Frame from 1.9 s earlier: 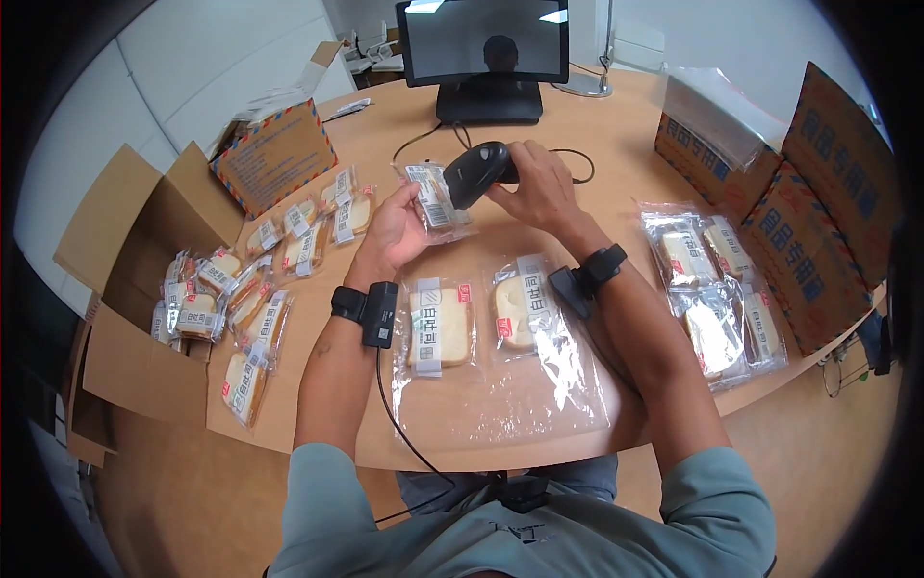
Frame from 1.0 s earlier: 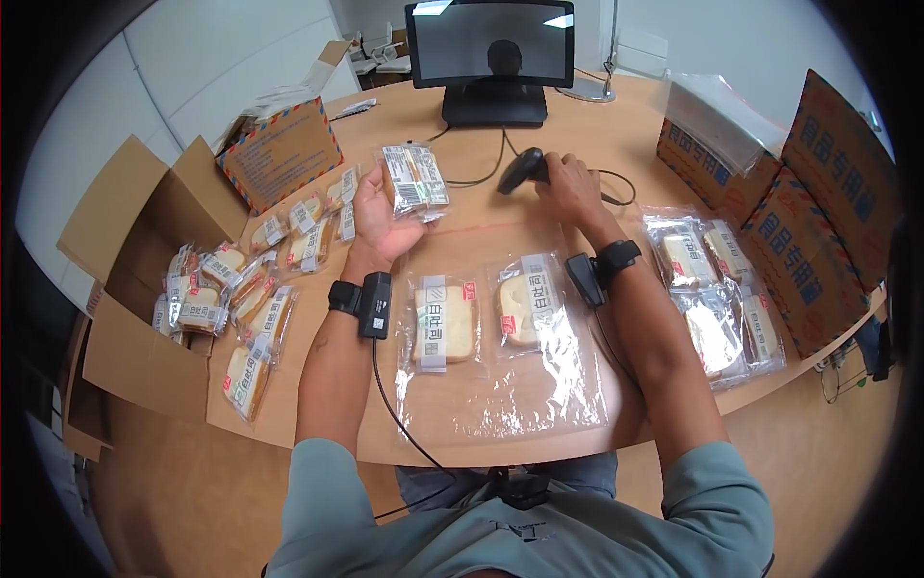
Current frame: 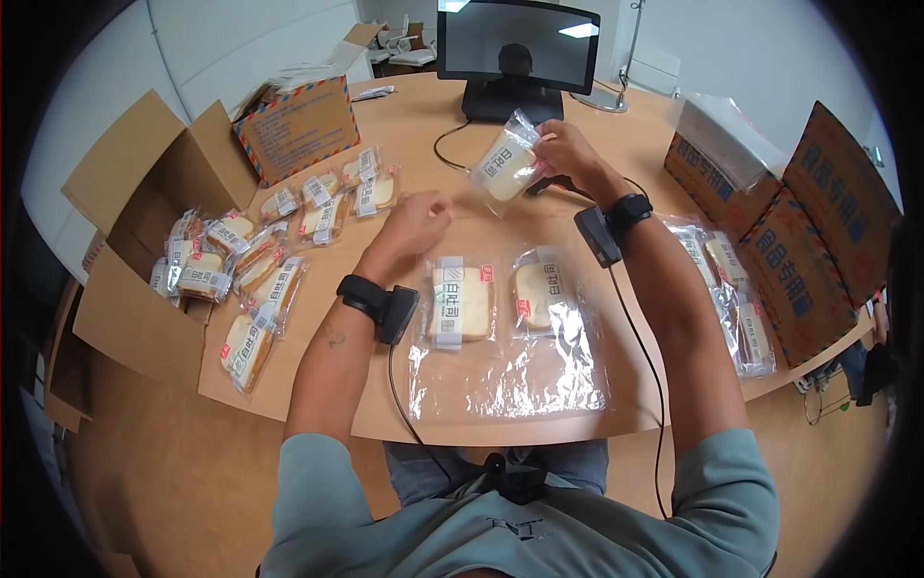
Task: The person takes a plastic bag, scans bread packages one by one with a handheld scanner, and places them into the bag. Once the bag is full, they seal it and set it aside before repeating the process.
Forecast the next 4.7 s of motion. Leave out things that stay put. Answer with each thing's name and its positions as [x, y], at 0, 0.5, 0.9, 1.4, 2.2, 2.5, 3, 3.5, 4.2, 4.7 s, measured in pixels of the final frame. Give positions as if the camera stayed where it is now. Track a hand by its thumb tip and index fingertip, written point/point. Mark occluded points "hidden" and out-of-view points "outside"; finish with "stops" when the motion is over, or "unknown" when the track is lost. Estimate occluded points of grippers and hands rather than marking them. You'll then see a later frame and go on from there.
black handheld barcode scanner: [556, 182] [556, 182] [556, 182] [556, 182] [556, 182] [556, 182] [556, 182] [556, 182] [556, 182] [579, 172]
wrapped bread slice: [508, 163] [482, 194] [480, 204] [473, 224] [464, 237] [462, 251] [457, 265] stops
wrapped bread slice: [374, 194] [374, 194] [374, 194] [374, 194] [374, 194] [374, 194] [374, 194] [374, 194] [357, 198] [412, 201]
left hand: [448, 213]/[442, 201] [453, 221]/[448, 229] [453, 216]/[447, 221] [450, 215]/[446, 219] [447, 209]/[445, 216] [447, 209]/[441, 214] [445, 215]/[443, 219] [439, 214]/[437, 218] [412, 182]/[405, 181] [419, 207]/[399, 182]
right hand: [540, 145]/[531, 143] [509, 167]/[502, 167] [501, 180]/[495, 179] [487, 196]/[483, 195] [471, 200]/[464, 200] [465, 211]/[465, 215] [464, 208]/[463, 215] [463, 224]/[462, 226] [507, 161]/[508, 157] [565, 187]/[574, 173]

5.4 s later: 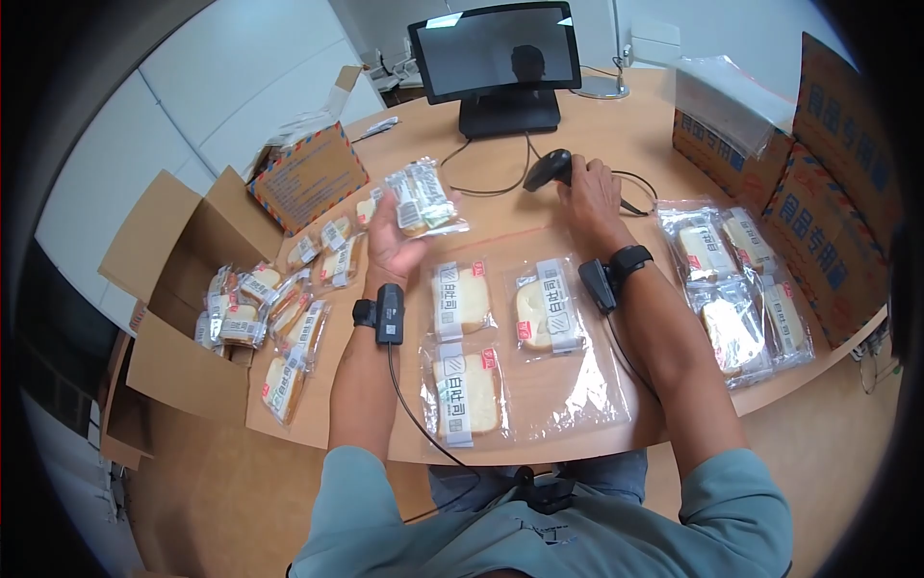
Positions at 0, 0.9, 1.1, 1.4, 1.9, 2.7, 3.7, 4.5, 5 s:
black handheld barcode scanner: [556, 169] [489, 180] [488, 181] [512, 170] [551, 176] [562, 171] stops
wrapped bread slice: [423, 198] [454, 213] [455, 212] [441, 203] [431, 194] [475, 175] [523, 217] [526, 235] [532, 266]
left hand: [398, 193]/[415, 169] [430, 192]/[454, 179] [431, 192]/[455, 179] [412, 187]/[437, 171] [402, 172]/[430, 161] [481, 198]/[445, 156] [483, 250]/[478, 256] [486, 247]/[475, 252] [483, 243]/[475, 250]
right hand: [565, 185]/[573, 170] [505, 196]/[511, 170] [505, 196]/[513, 169] [532, 186]/[537, 158] [562, 187]/[570, 172] [495, 158]/[500, 162] [530, 183]/[529, 187] [527, 199]/[533, 205] [535, 223]/[535, 233]

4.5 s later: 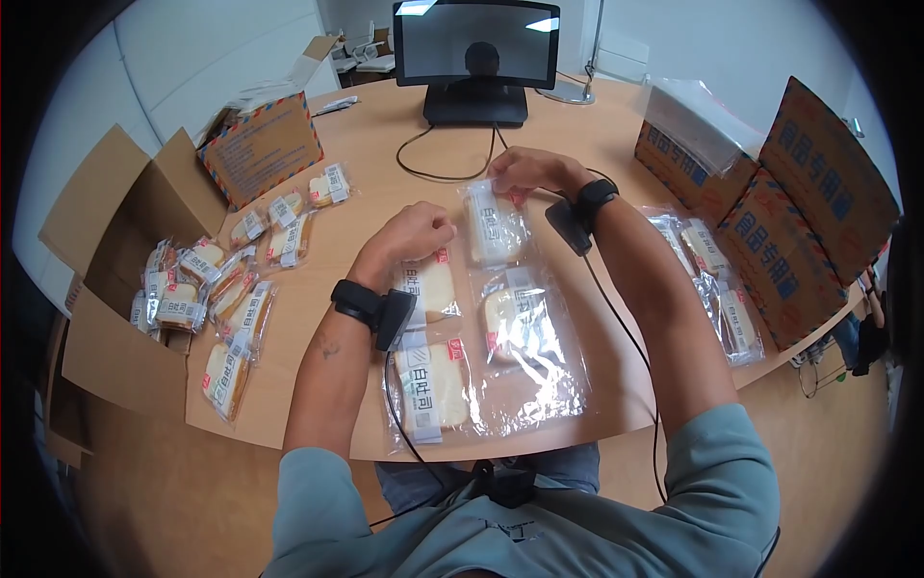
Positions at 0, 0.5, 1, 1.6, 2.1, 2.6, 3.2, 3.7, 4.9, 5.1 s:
wrapped bread slice: [515, 318] [515, 318] [515, 318] [515, 318] [515, 318] [515, 318] [515, 318] [515, 318] [534, 372] [532, 373]
wrapped bread slice: [495, 224] [499, 256] [495, 268] [503, 271] [503, 271] [503, 271] [503, 271] [503, 271] [504, 259] [504, 261]
left hand: [452, 233]/[439, 237] [449, 229]/[439, 235] [449, 229]/[439, 235] [451, 231]/[439, 236] [451, 228]/[440, 233] [450, 235]/[441, 237] [440, 270]/[440, 244] [391, 242]/[376, 257] [403, 224]/[406, 222] [394, 221]/[398, 216]
right hand: [498, 188]/[503, 196] [504, 213]/[502, 223] [486, 235]/[480, 235] [489, 228]/[486, 229] [488, 229]/[488, 231] [497, 223]/[494, 226] [496, 259]/[501, 249] [533, 232]/[557, 245] [519, 205]/[510, 208] [522, 208]/[511, 209]

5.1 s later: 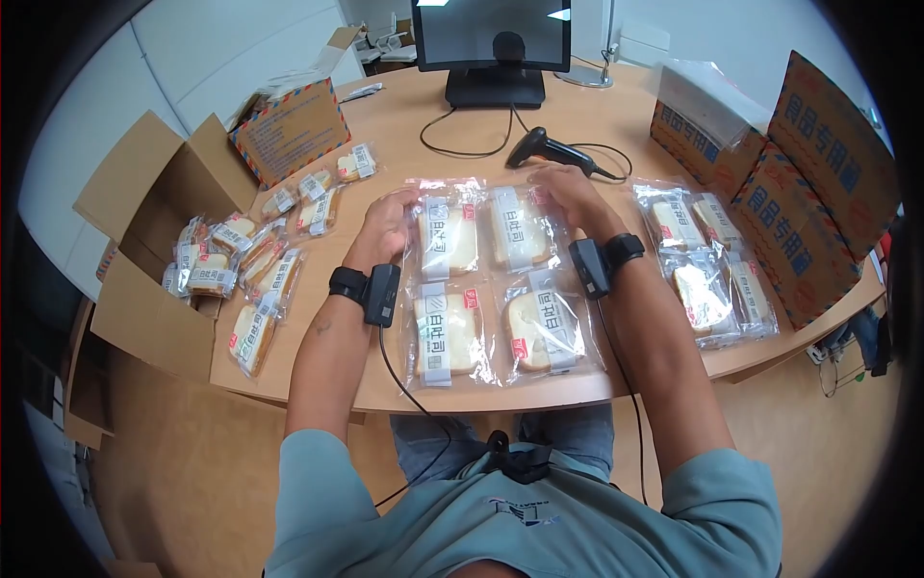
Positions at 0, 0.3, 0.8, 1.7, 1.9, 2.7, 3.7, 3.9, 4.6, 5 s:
wrapped bread slice: [448, 237] [444, 232] [416, 167] [431, 115] [559, 109] [676, 213] stops
wrapped bread slice: [448, 334] [446, 327] [425, 282] [469, 248] [629, 285] [701, 303] [710, 301] stops
wrapped bread slice: [543, 328] [540, 321] [520, 275] [577, 239] [693, 260] [749, 300] [754, 293] stops
wrapped bread slice: [520, 227] [518, 222] [513, 150] [555, 93] [679, 102] [723, 212] [717, 217] stops
clear zip bag: [491, 282] [488, 275] [466, 212] [506, 158] [640, 179] [718, 258] [722, 264] [724, 265] [701, 250] [701, 250]
left hand: [416, 190]/[420, 186] [411, 187]/[414, 183] [360, 111]/[369, 103] [338, 50]/[349, 42] [428, 11]/[440, 3] [648, 164]/[648, 161] [684, 246]/[647, 238] [690, 258]/[651, 243] [425, 180]/[430, 180] [412, 183]/[418, 188]
right hand: [535, 177]/[525, 178] [538, 170]/[527, 171] [553, 84]/[540, 91] [599, 6]/[589, 9] outside/[700, 4] [733, 172]/[725, 176] [733, 201]/[741, 216] [733, 204]/[739, 215] [709, 133]/[709, 126] [721, 94]/[723, 95]

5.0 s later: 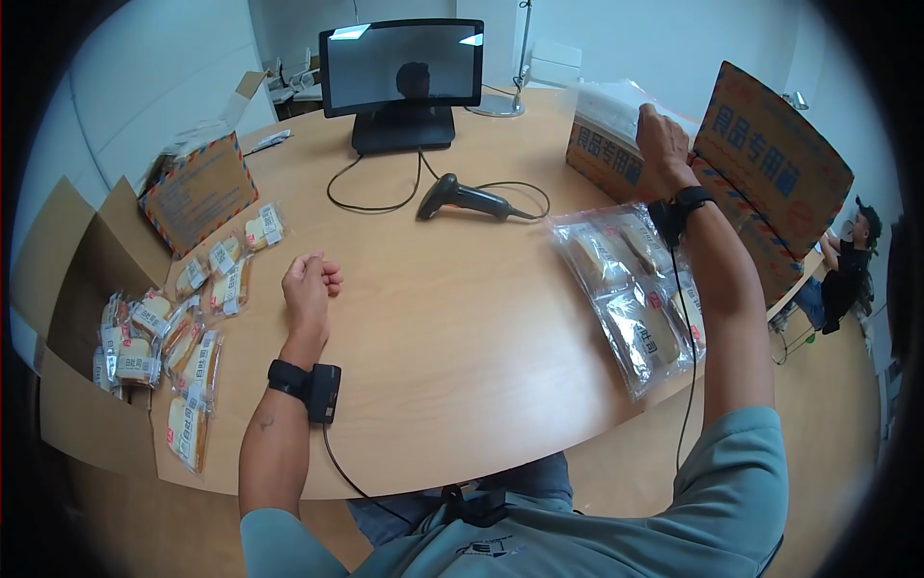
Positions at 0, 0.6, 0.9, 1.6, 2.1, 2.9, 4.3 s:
black handheld barcode scanner: [465, 198] [465, 198] [465, 198] [465, 198] [465, 198] [447, 193] [413, 192]
clear zip bag: [624, 110] [511, 146] [416, 285] [390, 346] [400, 353] stops
wrapped bread slice: [186, 429] [186, 429] [186, 429] [186, 429] [186, 429] [194, 331] [356, 247]
left hand: [319, 253]/[327, 258] [286, 253]/[297, 256] [196, 237]/[207, 230] [370, 401]/[365, 359] [309, 401]/[291, 343] [171, 334]/[186, 301] [334, 233]/[368, 223]
right hand: [644, 116]/[646, 116] [509, 212]/[486, 202] [427, 412]/[420, 403] [448, 402]/[457, 383] [405, 241]/[402, 243] [453, 202]/[461, 185] [418, 208]/[434, 184]

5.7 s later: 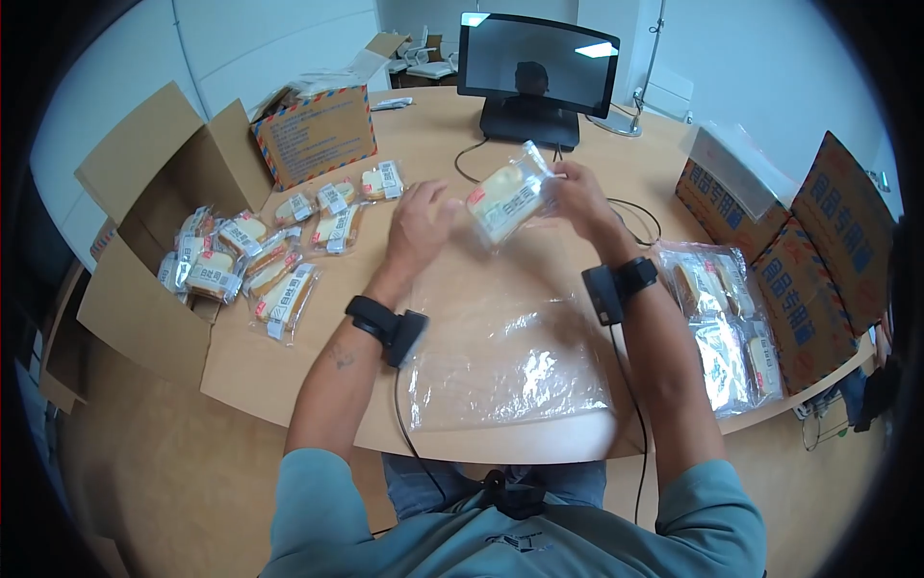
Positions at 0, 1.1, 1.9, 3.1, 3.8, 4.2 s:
black handheld barcode scanner: hidden [537, 198] [537, 198] [537, 198] [586, 186] [592, 184]
wrapped bread slice: [508, 197] [490, 168] [516, 231] [541, 315] stops
wrapped bread slice: [381, 181] [381, 181] [381, 181] [381, 181] [392, 175] [415, 175]
left hand: [458, 209]/[445, 185] [440, 241]/[445, 231] [445, 240]/[448, 236] [448, 241]/[449, 237] [416, 183]/[402, 177] [433, 182]/[405, 179]
right hand: [546, 184]/[540, 183] [529, 153]/[526, 146] [531, 195]/[524, 194] [499, 248]/[521, 255] [578, 202]/[590, 177] [575, 205]/[589, 194]

